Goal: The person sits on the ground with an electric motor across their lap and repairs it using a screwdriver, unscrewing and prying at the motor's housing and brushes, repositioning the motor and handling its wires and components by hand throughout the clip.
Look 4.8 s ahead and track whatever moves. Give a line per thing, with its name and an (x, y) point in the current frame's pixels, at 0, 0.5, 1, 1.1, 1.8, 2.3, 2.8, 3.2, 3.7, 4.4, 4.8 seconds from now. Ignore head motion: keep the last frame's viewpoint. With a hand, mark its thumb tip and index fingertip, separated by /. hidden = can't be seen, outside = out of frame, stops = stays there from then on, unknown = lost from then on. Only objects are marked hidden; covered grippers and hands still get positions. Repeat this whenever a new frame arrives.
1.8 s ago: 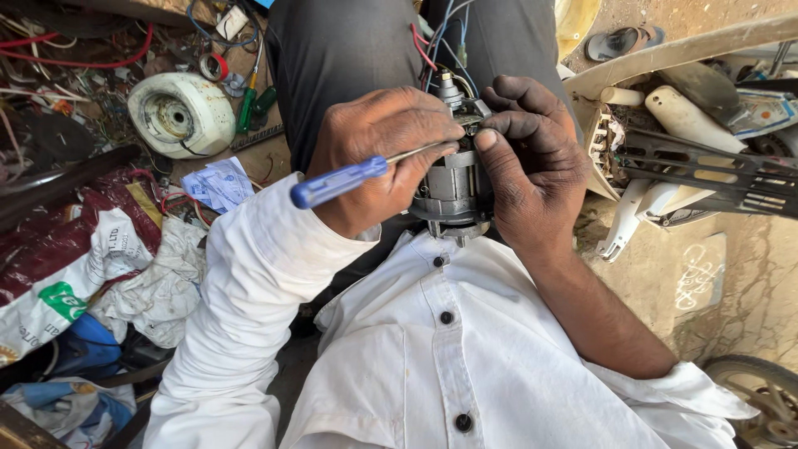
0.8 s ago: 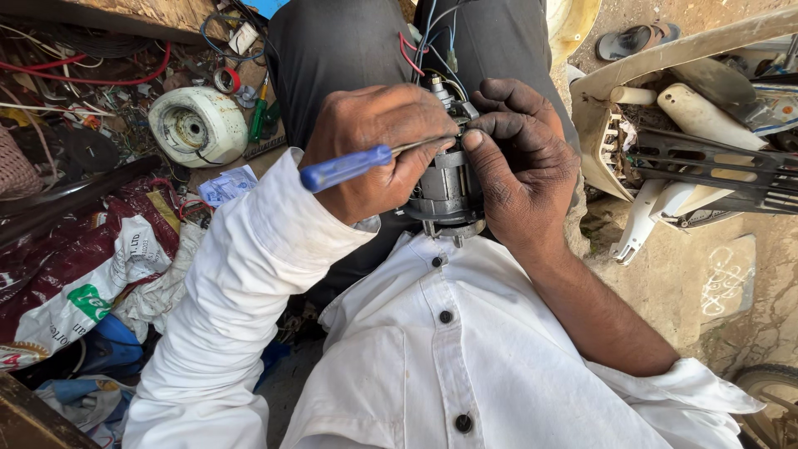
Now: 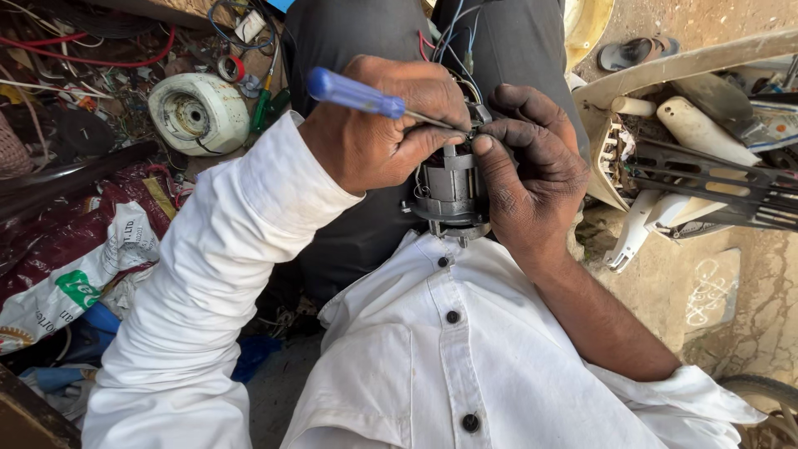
grey electric motor with wires: (453, 182) (453, 185) (452, 185) (452, 184) (459, 185) (451, 188) (442, 188) (441, 185) (450, 185) (431, 179) (433, 181)
blue-handled screwdriver: (390, 107) (456, 73) (410, 47) (383, 78) (362, 136) (369, 147) (421, 80) (356, 166) (403, 204) (410, 54) (309, 153)
left hand: (460, 141)/(455, 123) (463, 134)/(464, 107) (456, 126)/(452, 109) (453, 138)/(445, 120) (446, 148)/(444, 133) (452, 147)/(451, 130) (454, 134)/(444, 117) (438, 151)/(433, 132) (435, 155)/(437, 136) (429, 123)/(424, 105) (417, 138)/(405, 129)
right hand: (482, 144)/(483, 133) (474, 145)/(480, 131) (480, 146)/(486, 133) (482, 148)/(485, 139) (487, 165)/(487, 139) (477, 171)/(483, 140) (460, 166)/(465, 137) (459, 165)/(464, 136) (452, 165)/(457, 131) (444, 159)/(446, 130) (442, 165)/(449, 133)

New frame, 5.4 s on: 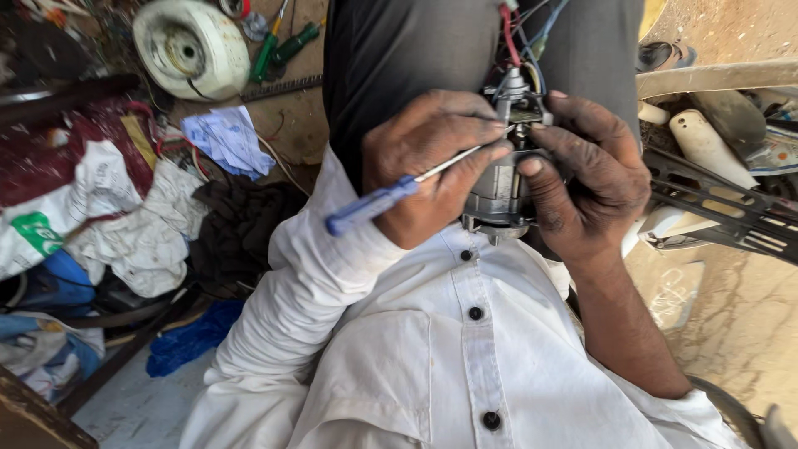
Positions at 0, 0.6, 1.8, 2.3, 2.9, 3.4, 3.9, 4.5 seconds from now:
grey electric motor with wires: (501, 178) (510, 180) (505, 166) (484, 146) (492, 144) (496, 149) (489, 140) (492, 122)
blue-handled screwdriver: (401, 188) (430, 208) (399, 194) (339, 172) (303, 153) (184, 134) hidden hidden
left hand: (505, 146)/(493, 126) (510, 153)/(507, 134) (501, 151)/(501, 134) (458, 130)/(458, 112) (422, 122)/(423, 105) (221, 67)/(236, 59) (344, 178)/(334, 172) (470, 189)/(472, 154)
right hand: (522, 158)/(539, 132) (530, 164)/(549, 131) (521, 169)/(528, 116) (495, 162)/(498, 113) (503, 155)/(522, 111) (543, 150)/(596, 86) (448, 174)/(544, 36) (490, 126)/(547, 44)

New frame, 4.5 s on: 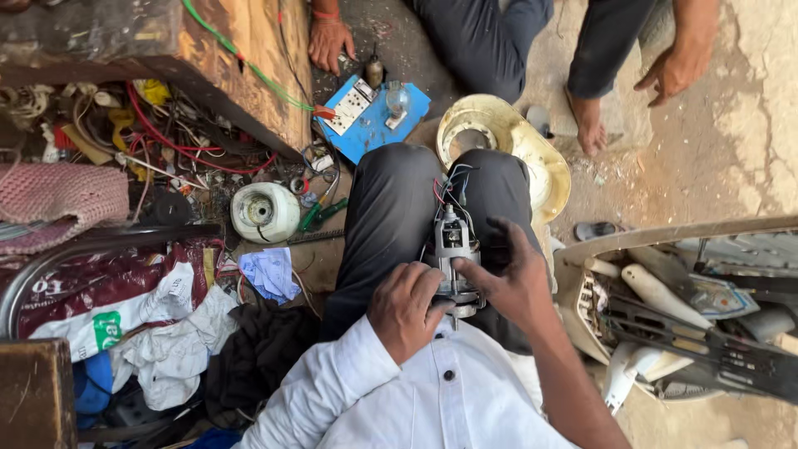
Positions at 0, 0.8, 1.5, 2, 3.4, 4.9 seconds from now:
grey electric motor with wires: (454, 256) (450, 252) (458, 246) (459, 230) stops
left hand: (448, 308)/(445, 279) (397, 257)/(394, 242) (421, 249)/(414, 231) (421, 243)/(411, 228) (432, 289)/(431, 277) (449, 274)/(456, 260)
right hand: (459, 264)/(492, 216) (482, 260)/(503, 228) (478, 270)/(486, 255) (424, 263)/(438, 234) (463, 288)/(464, 276) (462, 278)/(464, 259)

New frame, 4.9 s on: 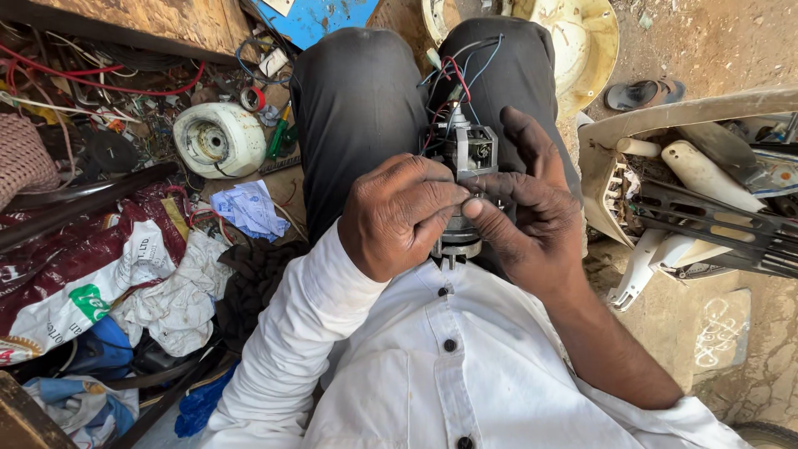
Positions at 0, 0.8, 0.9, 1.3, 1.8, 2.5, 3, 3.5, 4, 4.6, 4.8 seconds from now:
grey electric motor with wires: (466, 178) (465, 185) stops
small metal coil spring: hidden hidden (500, 208) (537, 203) (531, 177) (528, 226) hidden hidden hidden hidden hidden
left hand: (450, 208)/(459, 193) (454, 211)/(454, 196) (452, 212)/(453, 200) (446, 209)/(443, 197) (454, 200)/(449, 191) (459, 207)/(455, 195) (460, 208)/(461, 193) (453, 206)/(448, 195) (456, 180)/(449, 172) (466, 168)/(464, 156) (449, 157)/(448, 146)
right hand: (468, 211)/(469, 184) (477, 209)/(473, 201) (475, 207)/(475, 198) (500, 200)/(498, 194) (505, 205)/(501, 201) (499, 232)/(500, 210) (480, 214)/(489, 200) (536, 187)/(544, 188) (518, 180)/(527, 169) (484, 169)/(495, 169) (487, 170)/(495, 167)

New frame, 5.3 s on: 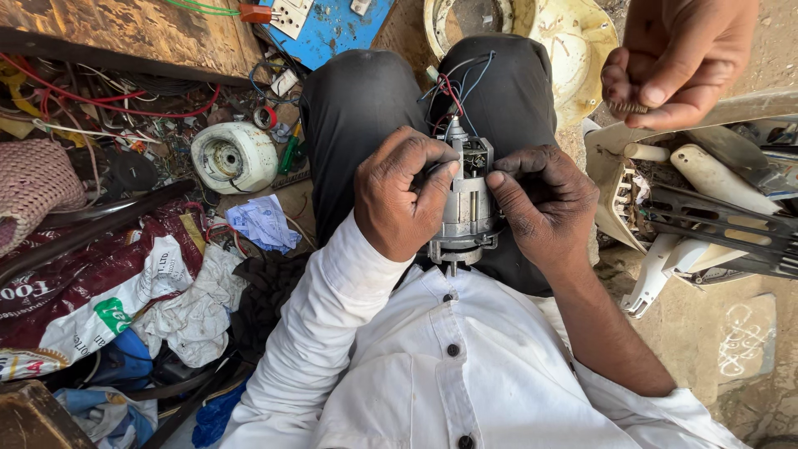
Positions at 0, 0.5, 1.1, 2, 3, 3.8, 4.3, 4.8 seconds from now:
left hand: (450, 164)/(448, 156) (451, 169)/(447, 162) (458, 173)/(454, 163) (464, 168)/(460, 156) (459, 161)/(457, 153) (459, 164)/(462, 153) (449, 155)/(450, 147) (465, 165)/(466, 150)
right hand: (495, 177)/(503, 173) (494, 181)/(503, 167) (484, 188)/(495, 182) (494, 184)/(505, 175) (490, 179)/(498, 168) (483, 173)/(490, 162) stops

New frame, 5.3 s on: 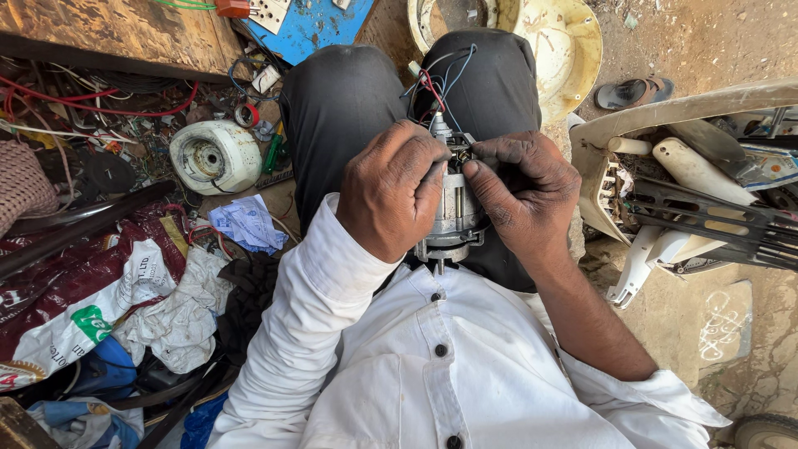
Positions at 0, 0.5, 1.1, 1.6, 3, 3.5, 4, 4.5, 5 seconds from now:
grey electric motor with wires: (451, 197) (446, 201) (442, 204) (442, 205) (439, 206) (436, 203) stops
left hand: (440, 168)/(441, 151) (429, 167)/(432, 154) (431, 172)/(436, 152) (435, 170)/(447, 154) (420, 170)/(421, 146) (414, 165)/(428, 148) (415, 173)/(425, 151) (421, 162)/(421, 148) (413, 164)/(410, 144)
right hand: (470, 170)/(480, 154) (474, 169)/(476, 156) (455, 166)/(462, 160) (459, 166)/(463, 169) (447, 167)/(452, 151) (440, 160)/(447, 142) (439, 166)/(444, 150) stops

